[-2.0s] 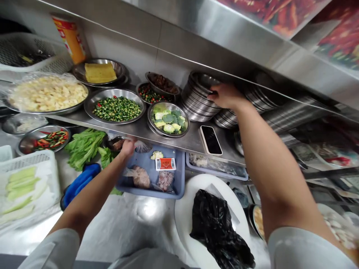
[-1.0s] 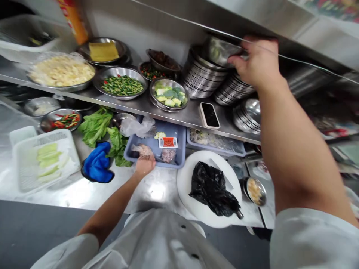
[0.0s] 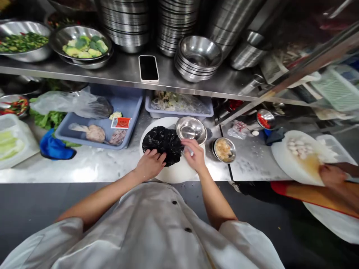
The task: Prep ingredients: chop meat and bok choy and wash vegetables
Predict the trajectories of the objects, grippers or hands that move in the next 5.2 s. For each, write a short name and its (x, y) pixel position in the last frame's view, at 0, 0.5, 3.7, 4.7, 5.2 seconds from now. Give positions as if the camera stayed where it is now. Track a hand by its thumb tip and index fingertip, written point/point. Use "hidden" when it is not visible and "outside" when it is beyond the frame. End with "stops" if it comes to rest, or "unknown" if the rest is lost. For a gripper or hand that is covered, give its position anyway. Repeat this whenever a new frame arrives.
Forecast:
black plastic bag: (163, 144) (160, 145) (161, 154) (174, 140) (173, 146)
bunch of bean sprouts: hidden (166, 142) (157, 141) (183, 129) (192, 125)
left hand: (165, 162)/(165, 160) (156, 167)/(150, 165) (139, 152)/(140, 154) (175, 131)/(175, 131) (172, 138)/(166, 138)
right hand: (181, 148)/(176, 145) (175, 147)/(174, 143) (164, 153)/(158, 151) (191, 122)/(189, 118) (190, 124)/(190, 122)

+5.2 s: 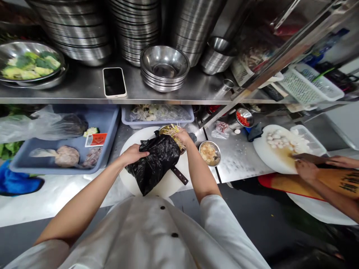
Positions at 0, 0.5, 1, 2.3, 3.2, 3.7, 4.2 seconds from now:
black plastic bag: (154, 161) (143, 160) (140, 167) (137, 169) (134, 171) (143, 166) (140, 170)
bunch of bean sprouts: (173, 134) (160, 138) (164, 139) (162, 141) (164, 144) (162, 142) (163, 140)
left hand: (150, 153)/(145, 154) (128, 158)/(126, 156) (122, 172)/(126, 151) (130, 178)/(133, 175) (129, 184)/(135, 179) (139, 164)/(144, 158) (140, 163)/(140, 156)
right hand: (171, 134)/(171, 131) (160, 142)/(162, 134) (161, 150)/(162, 135) (164, 142)/(163, 143) unknown

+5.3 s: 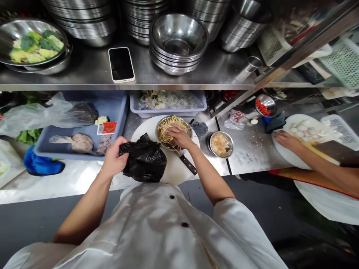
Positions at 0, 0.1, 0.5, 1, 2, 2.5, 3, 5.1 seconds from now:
shallow steel bowl: (174, 132) (174, 132) (171, 133) (172, 134) (164, 139) (164, 139) (164, 139) (169, 134)
black plastic bag: (144, 159) (143, 158) (143, 158) (145, 158) (144, 161) (144, 163) (141, 166) hidden
bunch of bean sprouts: (172, 131) (173, 130) (171, 134) (171, 134) (163, 138) (162, 141) (162, 141) (169, 133)
left hand: (128, 153)/(128, 148) (125, 153)/(124, 148) (128, 152)/(126, 141) (133, 154)/(134, 141) (129, 172)/(132, 160) (126, 172)/(131, 160) (131, 180)/(138, 176) unknown
right hand: (174, 138)/(165, 136) (172, 140)/(163, 138) (185, 135)/(180, 126) (186, 134)/(185, 127) (162, 130)/(160, 131) (174, 138)/(175, 134) (152, 116)/(158, 124) (181, 146)/(185, 148)

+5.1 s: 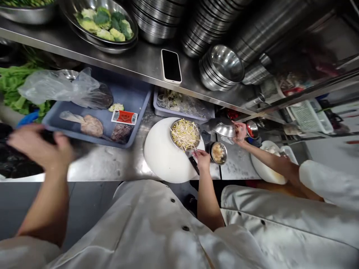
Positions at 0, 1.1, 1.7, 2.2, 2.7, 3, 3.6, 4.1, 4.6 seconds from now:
shallow steel bowl: (185, 135) (108, 170) (100, 158) stops
bunch of bean sprouts: (185, 134) (108, 169) (100, 158) stops
black-handled cleaver: (192, 161) (192, 161) (192, 161) (192, 161) (184, 141) (184, 142) (185, 142) (184, 142) (194, 134)
white food pack with red label: (125, 117) (125, 117) (125, 104) (129, 103) (121, 109) (146, 145) (181, 152) stops
right hand: (196, 148)/(198, 150) (129, 164)/(132, 163) (170, 140)/(170, 139) (168, 138)/(168, 138) (193, 145)/(192, 145) (195, 166)/(194, 157) (191, 168)/(189, 161) (187, 167)/(185, 161) (195, 159)/(193, 155)

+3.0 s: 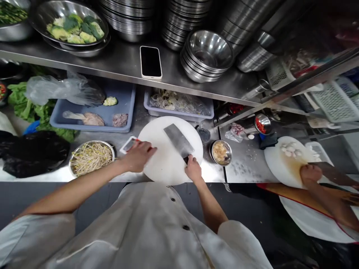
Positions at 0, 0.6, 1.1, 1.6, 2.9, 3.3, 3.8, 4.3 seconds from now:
black-handled cleaver: (179, 142) (178, 142) (178, 142) (186, 132) (188, 135) (188, 152) (169, 154) (194, 138)
white food pack with red label: (130, 146) (178, 156) (174, 154) (173, 156) (177, 152) (175, 152) (180, 152) (168, 156)
brown block of blood curd: hidden hidden hidden hidden hidden hidden (178, 149) (166, 153)
left hand: (142, 161)/(156, 151) (170, 155)/(165, 143) (171, 154)/(167, 142) (170, 158)/(175, 150) (173, 149)/(174, 146) (172, 145)/(173, 146) (166, 143)/(166, 147) (157, 157)/(152, 159)
right hand: (191, 167)/(190, 157) (183, 169)/(182, 162) (179, 169)/(178, 162) (187, 159)/(186, 155) (194, 158)/(196, 159) (199, 171)/(199, 171) (181, 170)/(181, 169) (201, 156)/(201, 157)

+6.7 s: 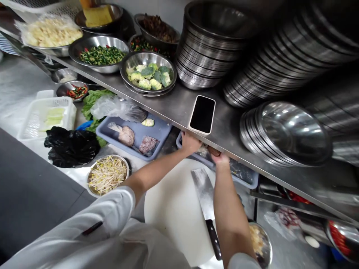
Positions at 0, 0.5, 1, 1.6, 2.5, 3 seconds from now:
brown block of blood curd: hidden (213, 153) outside hidden hidden hidden
left hand: (203, 138)/(200, 134) (182, 156)/(190, 160) unknown

